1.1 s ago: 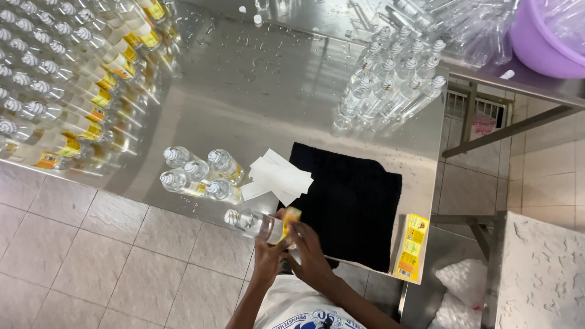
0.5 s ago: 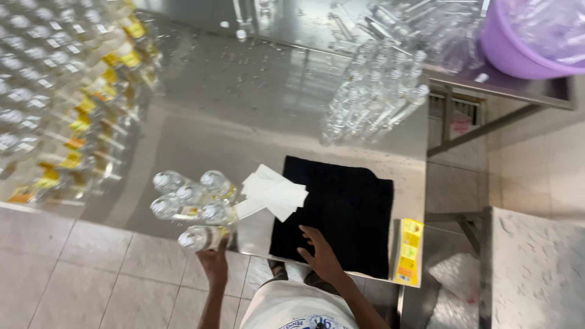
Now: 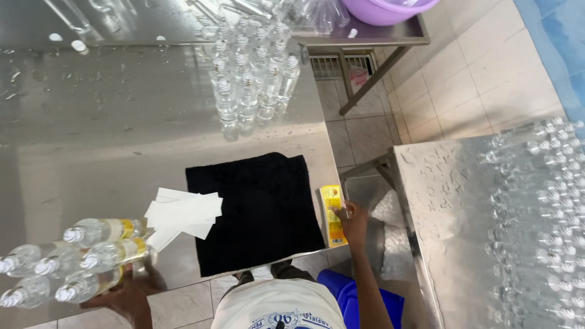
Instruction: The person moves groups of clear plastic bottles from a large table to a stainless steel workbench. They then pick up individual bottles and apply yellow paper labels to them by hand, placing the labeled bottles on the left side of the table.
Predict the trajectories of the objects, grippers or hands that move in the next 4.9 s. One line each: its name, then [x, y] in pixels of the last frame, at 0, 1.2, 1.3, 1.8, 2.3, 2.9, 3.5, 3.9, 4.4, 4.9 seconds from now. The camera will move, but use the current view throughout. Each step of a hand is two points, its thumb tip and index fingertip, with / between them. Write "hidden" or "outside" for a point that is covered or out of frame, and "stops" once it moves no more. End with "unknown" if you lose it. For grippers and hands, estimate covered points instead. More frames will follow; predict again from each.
clear plastic bottle: [287, 82] [287, 76] [292, 81] [272, 208] stops
yellow paper label: [334, 215] [228, 265] [222, 262] [249, 232] [258, 253] [283, 233] [285, 222] [290, 220] [288, 237] [280, 238]
left hand: [127, 265]/[80, 303] [207, 269]/[202, 269] [199, 266]/[199, 266] [231, 216]/[232, 206] [232, 209]/[268, 218] [265, 213]/[268, 211] [274, 215]/[277, 212] [278, 218]/[282, 216] [278, 220]/[283, 218] [280, 226]/[283, 224]
right hand: [334, 208]/[344, 203] [276, 90]/[296, 68] [279, 93]/[305, 75] [262, 213]/[280, 201] [259, 219]/[257, 217] [281, 209]/[278, 202] [281, 227]/[278, 207] [290, 223]/[288, 208] [294, 217]/[287, 214] [287, 224]/[281, 225]

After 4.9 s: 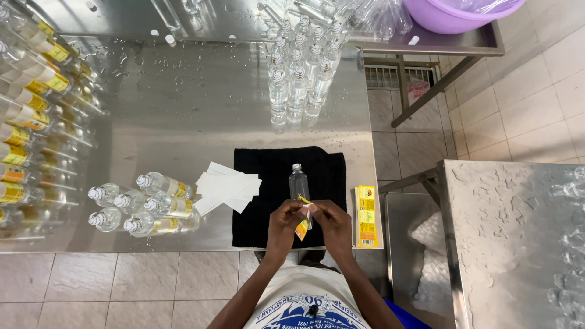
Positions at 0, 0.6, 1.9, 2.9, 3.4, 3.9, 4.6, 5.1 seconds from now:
clear plastic bottle: [300, 196] [300, 196] [300, 196] [300, 196] [300, 196] [300, 196] [304, 197] [276, 193]
yellow paper label: [303, 218] [273, 212] [294, 211] [308, 203] [301, 212] [302, 214] [305, 214] [296, 207]
left hand: [305, 206]/[309, 206] [257, 191]/[259, 187] [284, 199]/[294, 198] [302, 211]/[308, 200] [295, 214]/[293, 213] [293, 213]/[292, 221] [300, 212]/[287, 212] [295, 207]/[291, 202]
right hand: [312, 205]/[307, 205] [322, 254]/[318, 251] [302, 211]/[299, 203] [311, 210]/[313, 195] [313, 215]/[311, 223] [313, 212]/[315, 218] [301, 220]/[318, 211] [287, 228]/[314, 200]

